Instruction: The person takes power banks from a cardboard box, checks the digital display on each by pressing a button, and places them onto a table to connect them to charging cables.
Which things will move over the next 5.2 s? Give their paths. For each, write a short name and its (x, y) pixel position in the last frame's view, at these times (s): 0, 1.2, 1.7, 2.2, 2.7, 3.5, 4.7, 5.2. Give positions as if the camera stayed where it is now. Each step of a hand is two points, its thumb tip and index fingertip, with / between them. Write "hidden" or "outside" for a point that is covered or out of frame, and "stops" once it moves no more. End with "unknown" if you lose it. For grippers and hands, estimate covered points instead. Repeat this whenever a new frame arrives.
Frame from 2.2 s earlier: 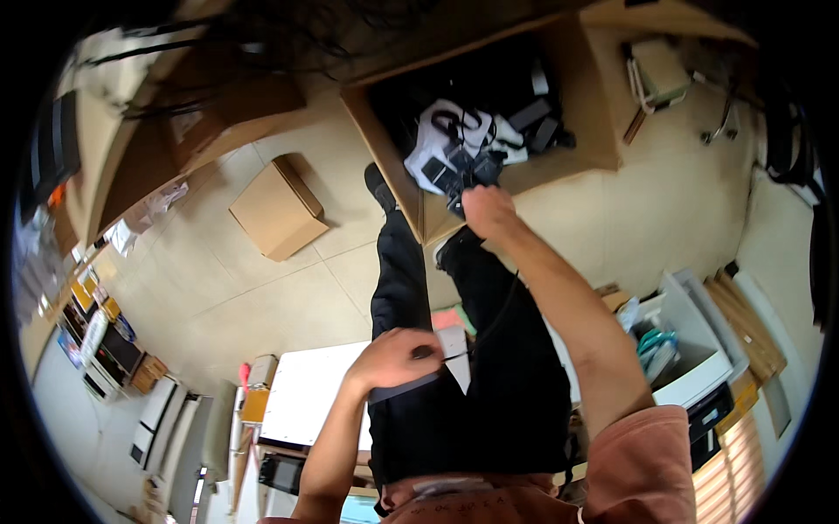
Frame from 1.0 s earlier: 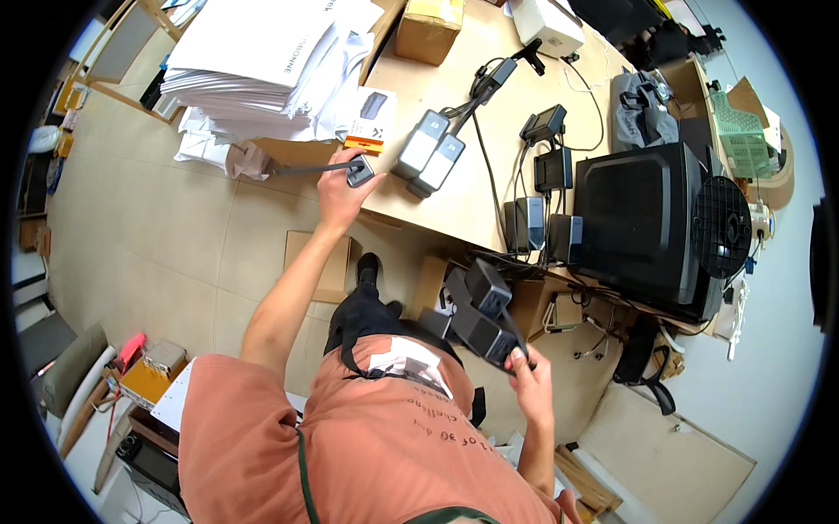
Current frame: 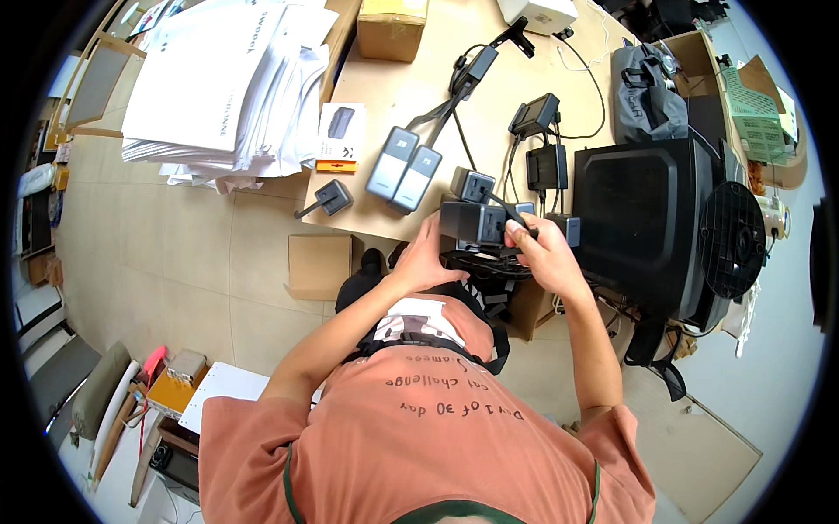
bunch of dark power banks: (472, 212) (496, 205) (489, 199) (480, 199) (483, 189) hidden hidden hidden
gray power bank with display: hidden (487, 220) (423, 224) (424, 212) (421, 218) (430, 201) (434, 165) (413, 194)
gray power bank with display: hidden hidden (489, 175) (470, 174) stops
left hand: (460, 266)/(442, 208) (485, 240)/(481, 201) (437, 243)/(422, 206) (443, 232)/(425, 198) (405, 179)/(439, 196) (445, 231)/(412, 173) (425, 195)/(423, 149) (449, 149)/(454, 121)
right hand: (508, 226)/(513, 247) (528, 202)/(536, 218) (530, 195)/(528, 206) (536, 188)/(542, 197) (510, 192)/(513, 171) (438, 191)/(434, 185) (496, 98)/(482, 95) (458, 94)/(443, 96)

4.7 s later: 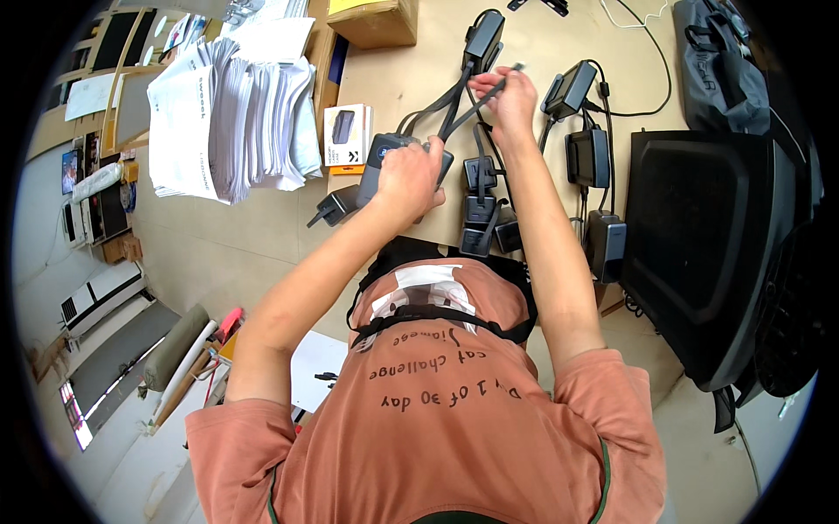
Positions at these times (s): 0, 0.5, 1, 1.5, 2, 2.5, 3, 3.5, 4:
gray power bank with display: (433, 166) (416, 198) (416, 179) (416, 179) (426, 175) (426, 175) (415, 184) stops
gray power bank with display: (376, 165) (376, 165) (376, 165) (376, 165) (393, 171) (394, 165) (388, 165) (378, 172) (378, 172)
gray power bank with display: (507, 234) (507, 234) (507, 234) (507, 234) (507, 234) (507, 234) (507, 234) (502, 220) (554, 261)
left hand: (435, 195)/(428, 145) (442, 150)/(442, 117) (458, 69)/(484, 50) (457, 73)/(485, 49) (402, 157)/(403, 150) (408, 149)/(413, 147) (406, 164)/(401, 147) (466, 250)/(490, 192) (476, 222)/(451, 166)
right hand: (512, 73)/(496, 70) (472, 71)/(455, 76) (463, 68)/(453, 69) (445, 118)/(442, 116) (436, 171)/(460, 164) (429, 178)/(448, 165) (422, 200)/(448, 179) (493, 242)/(523, 215) (576, 262)/(583, 242)

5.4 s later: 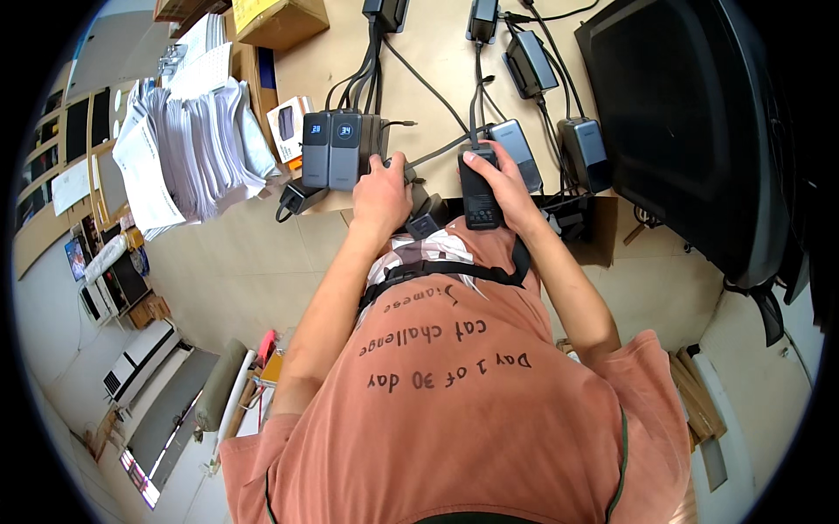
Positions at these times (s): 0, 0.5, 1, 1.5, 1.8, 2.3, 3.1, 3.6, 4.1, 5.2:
gray power bank with display: (480, 187) (434, 151) (460, 169) (455, 172) (458, 167) (447, 159) (452, 157) (460, 142) stops
left hand: (409, 188)/(399, 161) (410, 156)/(401, 119) (411, 134)/(420, 109) (461, 152)/(445, 129) (456, 152)/(446, 125) (460, 110)/(463, 116) (455, 108)/(457, 120) (461, 78)/(464, 83) (434, 63)/(437, 53) (436, 34)/(481, 15)
right hand: (465, 156)/(467, 151) (412, 128)/(430, 98) (452, 143)/(467, 127) (476, 146)/(461, 134) (453, 146)/(474, 123) (452, 160)/(469, 124) (474, 137)/(481, 111) (474, 68)/(466, 54) (483, 58)/(469, 59) (474, 48)/(466, 54)

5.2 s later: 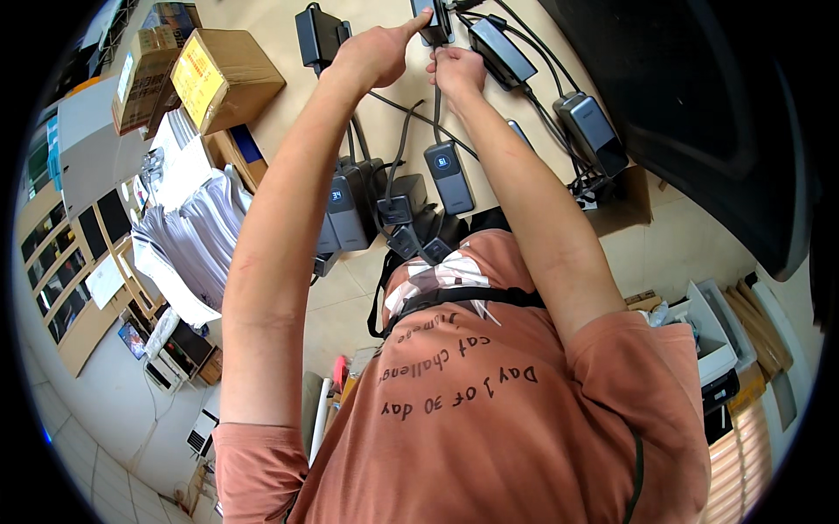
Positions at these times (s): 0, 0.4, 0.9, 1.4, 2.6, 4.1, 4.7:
gray power bank with display: (401, 200) (401, 200) (401, 200) (401, 200) (398, 199) (456, 189) (454, 187)
left hand: (388, 55)/(426, 15) (389, 58)/(426, 12) (385, 61)/(427, 13) (386, 66)/(426, 13) (365, 158)/(375, 125) (454, 187)/(441, 186) (451, 188)/(433, 181)
right hand: (436, 50)/(430, 59) (436, 51)/(431, 58) (435, 53)/(433, 55) (437, 53)/(438, 54) (409, 211)/(394, 180) (444, 64)/(434, 70) (463, 40)/(449, 44)

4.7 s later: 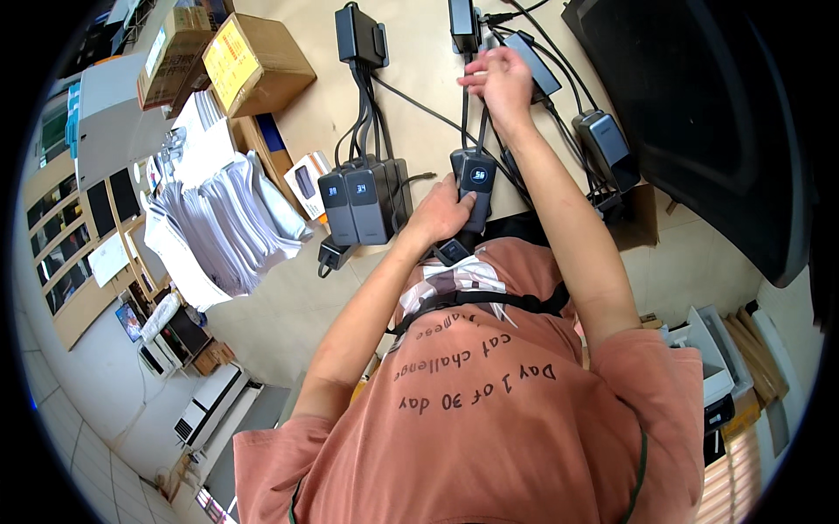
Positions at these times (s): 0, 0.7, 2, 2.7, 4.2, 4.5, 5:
gray power bank with display: (454, 250) (454, 250) (454, 241) (477, 230) (457, 238) (461, 205) (464, 199)
left hand: (471, 194)/(453, 187) (430, 55)/(460, 23) (398, 171)/(410, 147) (427, 222)/(434, 201) (460, 231)/(476, 210) (464, 185)/(456, 190) (460, 188)/(440, 171)
right hand: (493, 53)/(479, 56) (466, 63)/(456, 64) (468, 249)/(459, 241) (489, 257)/(478, 213) (538, 44)/(506, 54) (536, 57)/(514, 60) (490, 54)/(484, 59)

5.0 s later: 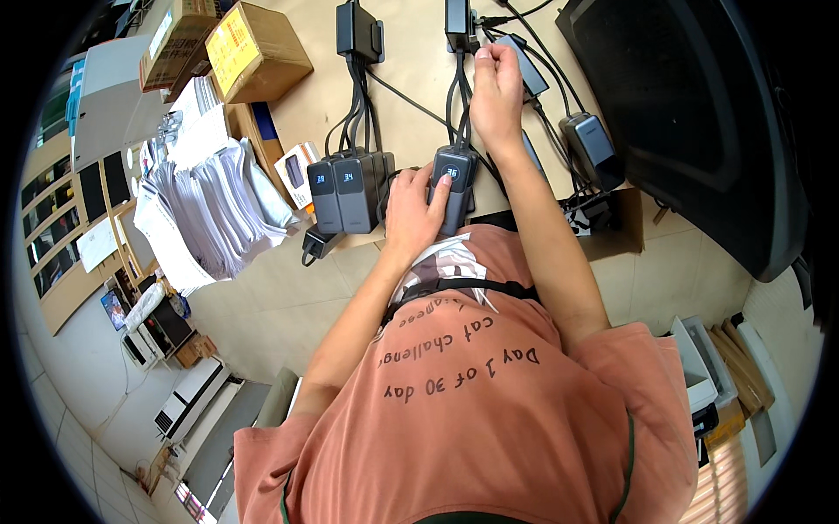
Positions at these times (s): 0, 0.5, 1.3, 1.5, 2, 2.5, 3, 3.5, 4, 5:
gray power bank with display: (407, 228) (407, 228) (407, 228) (407, 228) (407, 228) (407, 227) (408, 227) (408, 226) (392, 257) (482, 185)
left hand: (447, 181)/(428, 164) (421, 62)/(429, 44) (431, 57)/(456, 26) (435, 55)/(453, 26) (416, 149)/(441, 157) (410, 148)/(453, 160) (425, 160)/(459, 165) (418, 242)/(393, 219) (390, 262)/(372, 236) (419, 157)/(456, 163)
right hand: (484, 52)/(478, 57) (462, 50)/(451, 56) (466, 48)/(465, 53) (461, 45)/(462, 49) (471, 172)/(476, 156) (457, 165)/(466, 153) (473, 165)/(445, 174) (458, 166)/(456, 143) (500, 205)/(493, 187) (472, 185)/(465, 170)

